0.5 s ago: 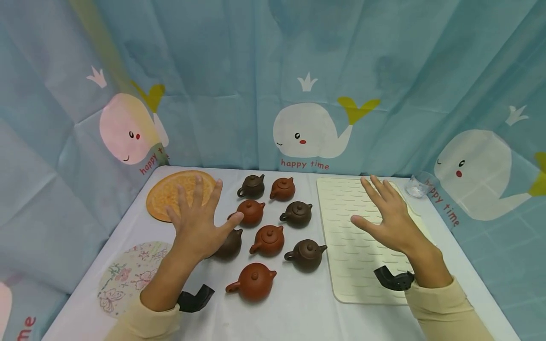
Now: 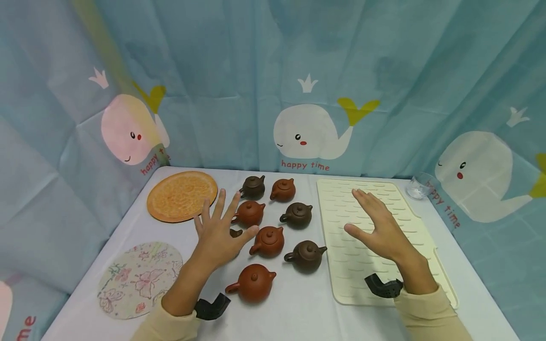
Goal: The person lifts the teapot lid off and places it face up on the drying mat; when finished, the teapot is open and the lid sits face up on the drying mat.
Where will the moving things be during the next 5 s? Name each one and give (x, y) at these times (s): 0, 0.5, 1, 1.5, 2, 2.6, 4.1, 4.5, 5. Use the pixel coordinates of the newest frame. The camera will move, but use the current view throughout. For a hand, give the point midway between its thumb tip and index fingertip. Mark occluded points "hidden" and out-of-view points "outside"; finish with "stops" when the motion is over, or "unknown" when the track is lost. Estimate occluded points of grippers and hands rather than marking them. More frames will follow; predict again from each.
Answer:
dark brown teapot lid: (309, 250) (309, 250) (309, 250) (309, 250) (309, 250) (307, 250) (314, 242) (326, 243) (346, 248)
left hand: (242, 211) (257, 222) (272, 237) (280, 243) (285, 247) (287, 255) stops
right hand: (346, 210) (334, 220) (324, 227) (315, 236) (305, 246) (302, 251) (312, 241) (320, 242) (338, 248)

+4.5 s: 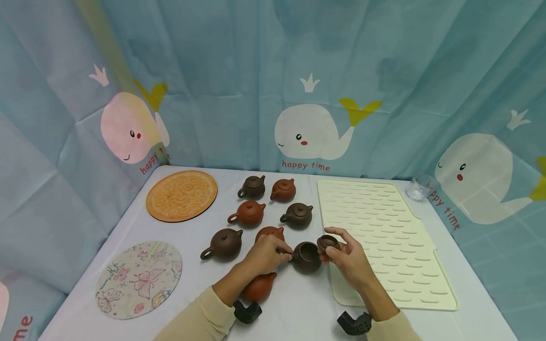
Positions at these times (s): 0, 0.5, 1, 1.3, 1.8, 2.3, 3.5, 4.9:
dark brown teapot lid: (328, 243) (347, 249) (377, 257) (393, 263) (413, 274) (417, 278) stops
left hand: (287, 257) (287, 258) (287, 257) (287, 258) (287, 258) (287, 257) (283, 254) (226, 259)
right hand: (321, 243) (339, 249) (369, 257) (386, 263) (404, 273) (412, 279) (417, 274) (334, 253)

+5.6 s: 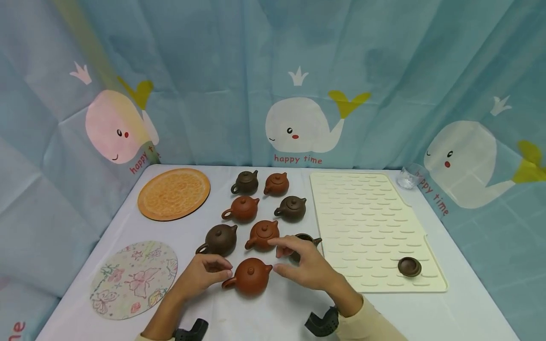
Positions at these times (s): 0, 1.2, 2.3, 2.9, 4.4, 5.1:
large red clay teapot lid: (251, 272) (250, 272) (273, 245) (303, 239) (377, 257) (370, 262)
right hand: (265, 259) (240, 275) (270, 240) (304, 240) (375, 259) (368, 263)

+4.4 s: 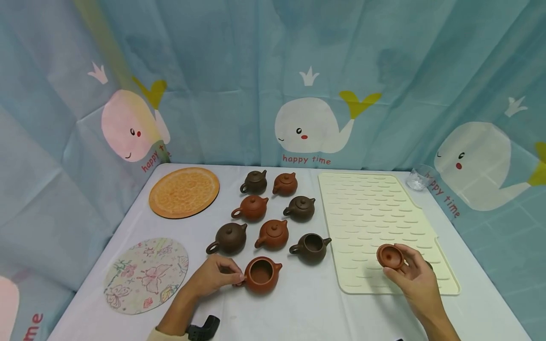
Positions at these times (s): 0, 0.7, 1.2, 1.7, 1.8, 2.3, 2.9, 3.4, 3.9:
large red clay teapot lid: (390, 257) (382, 262) (380, 263) (380, 268) (380, 268) (391, 273) stops
left hand: (237, 281) (237, 281) (237, 281) (236, 281) (237, 280) (232, 264) (248, 237) (249, 237) (251, 241)
right hand: (386, 260) (378, 264) (376, 265) (372, 271) (372, 270) (378, 262) (374, 233) (339, 221) (301, 218)

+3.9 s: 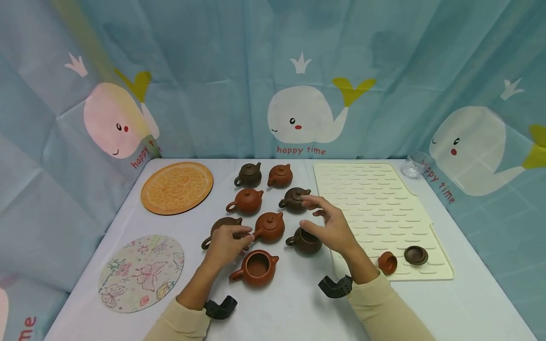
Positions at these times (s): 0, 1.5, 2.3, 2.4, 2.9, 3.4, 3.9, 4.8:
small red clay teapot lid: (270, 222) (270, 222) (270, 214) (270, 213) (286, 204) (300, 204) (330, 202) (385, 207)
right hand: (296, 212) (261, 222) (266, 214) (267, 213) (281, 197) (295, 199) (322, 203) (378, 208)

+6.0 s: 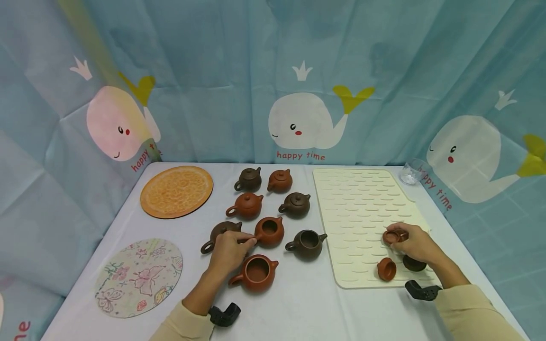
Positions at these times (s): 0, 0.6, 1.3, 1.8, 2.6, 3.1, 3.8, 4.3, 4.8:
right hand: (386, 241) (385, 242) (385, 242) (387, 241) (388, 238) (393, 219) (378, 210) (354, 210) (322, 207)

